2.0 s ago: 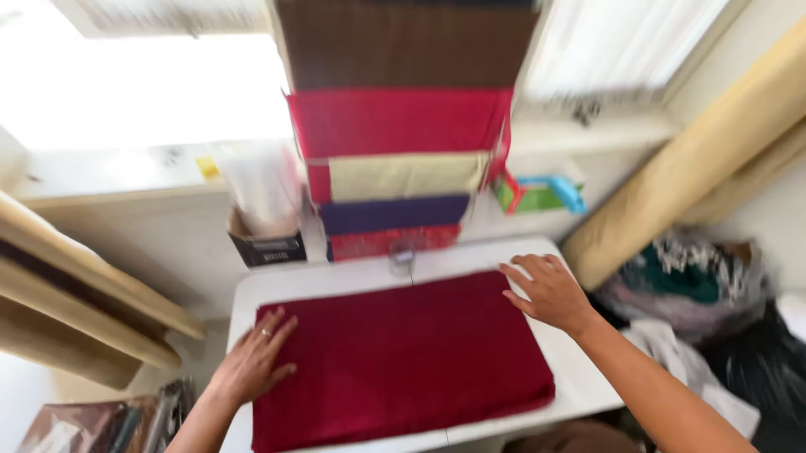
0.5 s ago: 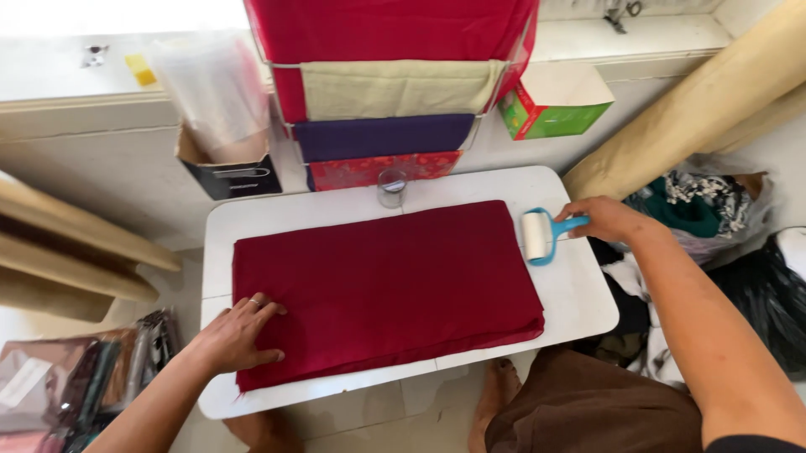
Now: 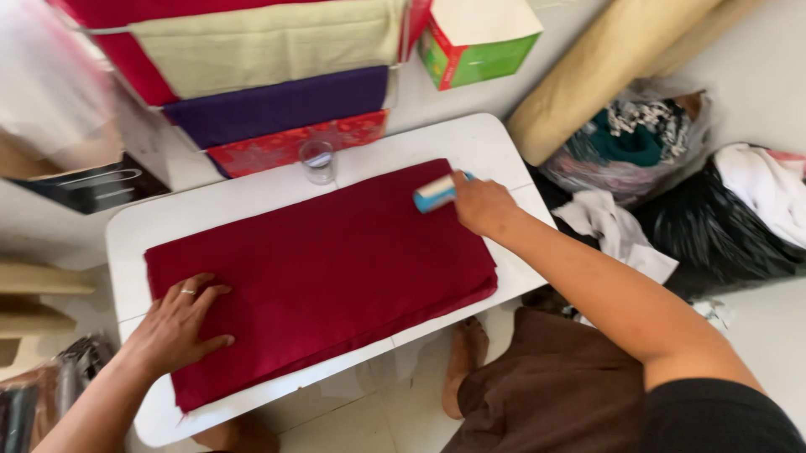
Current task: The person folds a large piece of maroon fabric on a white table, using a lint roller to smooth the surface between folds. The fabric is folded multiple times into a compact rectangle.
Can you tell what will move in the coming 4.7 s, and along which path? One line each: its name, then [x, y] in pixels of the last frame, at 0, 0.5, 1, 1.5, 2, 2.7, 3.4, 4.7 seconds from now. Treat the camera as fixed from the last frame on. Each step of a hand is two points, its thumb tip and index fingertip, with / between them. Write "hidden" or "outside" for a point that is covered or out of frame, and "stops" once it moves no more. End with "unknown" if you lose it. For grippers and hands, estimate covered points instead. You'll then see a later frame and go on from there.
blue-handled lint roller: [447, 190] [445, 182] [455, 178] [455, 178] [455, 178] [392, 274] [444, 220] [392, 250]
left hand: [231, 339]/[227, 289] [265, 321]/[260, 288] [398, 286]/[419, 277] [450, 266]/[471, 255] [450, 275]/[471, 264] [206, 375]/[233, 361] [268, 366]/[275, 357] [265, 371]/[278, 349]
right hand: [468, 203]/[458, 175] [458, 212]/[457, 185] [490, 287]/[492, 269] [496, 278]/[498, 271] [501, 257]/[502, 244] [424, 277]/[401, 260] [482, 244]/[469, 212] [521, 291]/[529, 268]

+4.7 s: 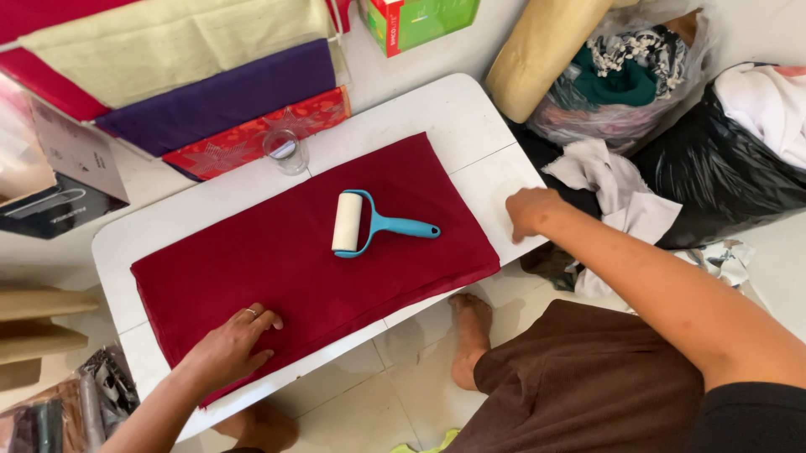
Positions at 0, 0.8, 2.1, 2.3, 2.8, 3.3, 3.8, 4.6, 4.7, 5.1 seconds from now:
blue-handled lint roller: [371, 224] [371, 224] [342, 192] [340, 232] [488, 169] [255, 280] [247, 257] [208, 286] [235, 267] [455, 140]
left hand: [267, 352]/[277, 331] [185, 279]/[185, 256] [236, 345]/[219, 282] [235, 344]/[216, 278] [231, 348]/[210, 273] [178, 304]/[166, 268] [191, 310]/[171, 269] [198, 317]/[182, 268] [206, 319]/[203, 271] [202, 321]/[205, 282]
right hand: [514, 245]/[521, 220] [425, 124]/[446, 137] [368, 199]/[357, 182] [359, 233]/[349, 222] [515, 168]/[492, 158] [280, 271]/[263, 266] [282, 247]/[258, 242] [231, 275]/[215, 272] [261, 255]/[247, 252] [480, 132]/[465, 124]

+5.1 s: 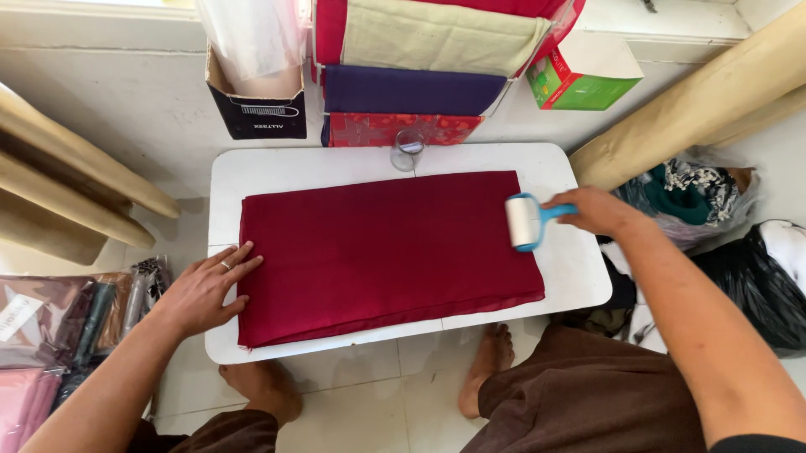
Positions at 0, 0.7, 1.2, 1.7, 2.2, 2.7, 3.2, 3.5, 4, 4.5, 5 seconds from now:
blue-handled lint roller: [534, 219] [318, 209] [310, 208] [534, 196] [489, 193] [508, 269] [505, 279] [348, 305] [348, 300] [541, 247] [327, 252]
left hand: [245, 298]/[261, 261] [246, 300]/[258, 271] [249, 293]/[259, 266] [251, 281]/[246, 275] [271, 300]/[281, 245] [261, 314]/[273, 253] [259, 325]/[269, 269] [246, 288]/[252, 251] [250, 327]/[254, 266] [249, 325]/[252, 258] [242, 279]/[236, 235]
right hand: [557, 220]/[545, 208] [339, 209]/[325, 196] [335, 208]/[314, 194] [554, 197]/[544, 187] [516, 201]/[514, 200] [526, 274]/[531, 278] [528, 282]/[515, 272] [374, 307]/[355, 300] [376, 304]/[352, 293] [568, 250]/[546, 237] [349, 253]/[335, 246]

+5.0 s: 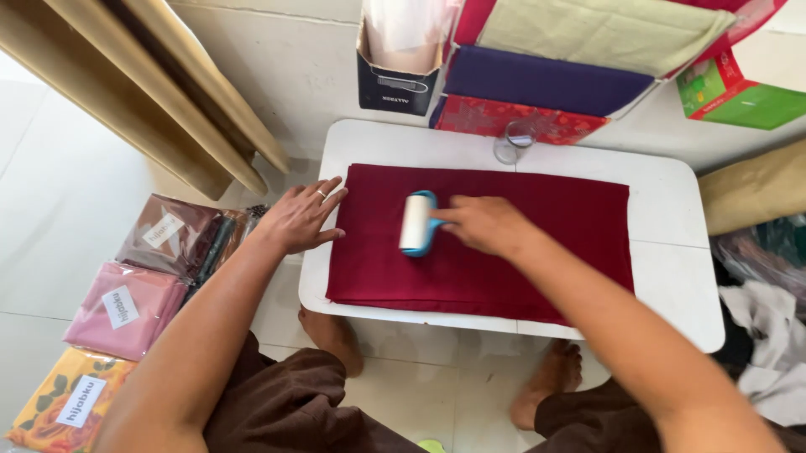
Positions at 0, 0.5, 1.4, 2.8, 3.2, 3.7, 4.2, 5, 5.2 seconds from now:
blue-handled lint roller: [423, 223] [427, 212] [527, 193] [628, 221] [584, 186] [580, 288] [574, 270] [372, 251] [499, 266]
left hand: [343, 232]/[345, 192] [343, 251]/[354, 208] [350, 250]/[353, 211] [344, 233]/[337, 222] [336, 253]/[334, 225] [327, 240]/[334, 209] [310, 262]/[329, 222] [294, 236]/[318, 222] [303, 246]/[320, 226]
right hand: [444, 227]/[431, 219] [453, 218]/[433, 206] [547, 194]/[535, 188] [660, 233]/[656, 223] [603, 202]/[604, 198] [612, 300]/[611, 304] [596, 276]/[585, 264] [402, 266]/[377, 249] [529, 279]/[505, 264]

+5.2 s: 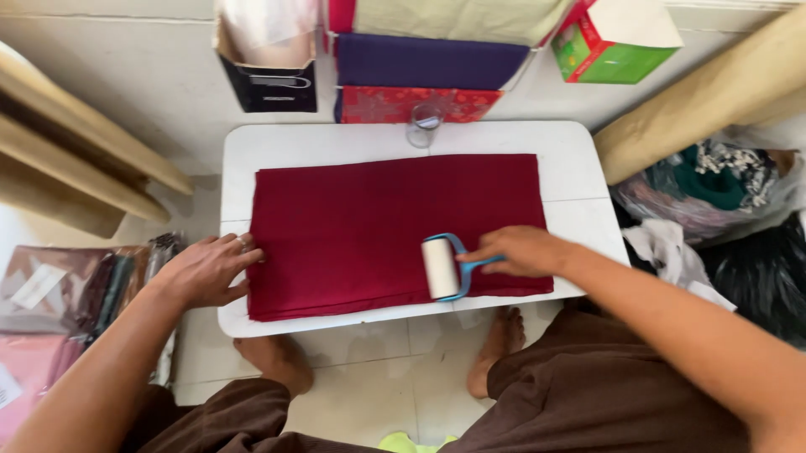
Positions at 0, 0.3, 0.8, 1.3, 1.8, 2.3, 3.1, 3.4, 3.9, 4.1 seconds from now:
maroon fabric: [399, 233] [399, 233] [399, 233] [399, 233] [411, 281] [417, 232] [395, 249] [396, 263] [398, 260] [398, 254]
blue-handled lint roller: [453, 266] [570, 252] [670, 33] [626, 76] stops
left hand: [247, 283]/[262, 256] [244, 267]/[249, 256] [280, 234]/[289, 212] [282, 213]/[293, 191] [276, 233]/[273, 220] [243, 199]/[241, 194] [260, 333]/[265, 330] [297, 320]/[271, 312] [288, 262]/[294, 225] [286, 256]/[294, 220]
right hand: [484, 272]/[459, 261] [602, 256]/[575, 244] [700, 63]/[701, 36] [509, 177]/[516, 169] [518, 212]/[517, 208] [585, 163]/[584, 159] [540, 287]/[537, 284] [517, 278]/[520, 275] [477, 230]/[470, 197] [478, 227]/[472, 194]

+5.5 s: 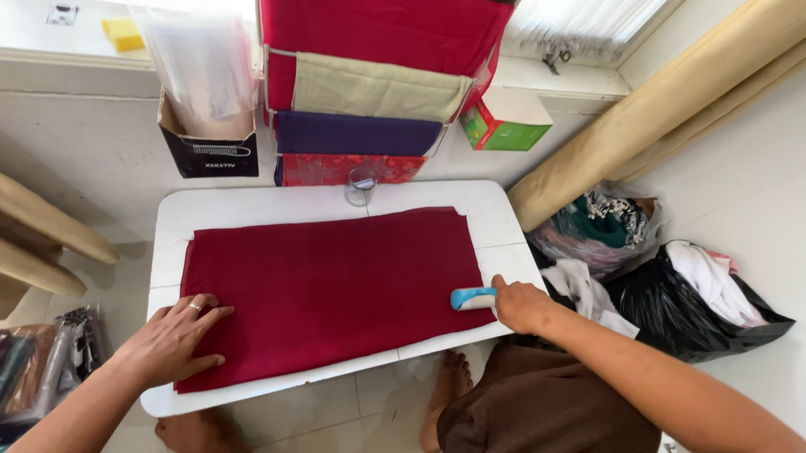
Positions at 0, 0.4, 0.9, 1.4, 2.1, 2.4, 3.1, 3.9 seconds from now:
blue-handled lint roller: [476, 298] [450, 208] [479, 332] [433, 305] [249, 351] [441, 298] [335, 281] [295, 272]
left hand: [223, 358]/[230, 308] [222, 359]/[225, 319] [229, 358]/[220, 325] [224, 366]/[207, 338] [202, 345]/[198, 323] [206, 350]/[200, 321] [185, 342]/[178, 311] [178, 343]/[190, 335]
right hand: [503, 303]/[498, 291] [470, 213]/[471, 204] [507, 333]/[498, 317] [466, 306]/[443, 301] [281, 352]/[261, 343] [456, 299]/[454, 292] [353, 277]/[348, 271] [319, 267]/[314, 262]

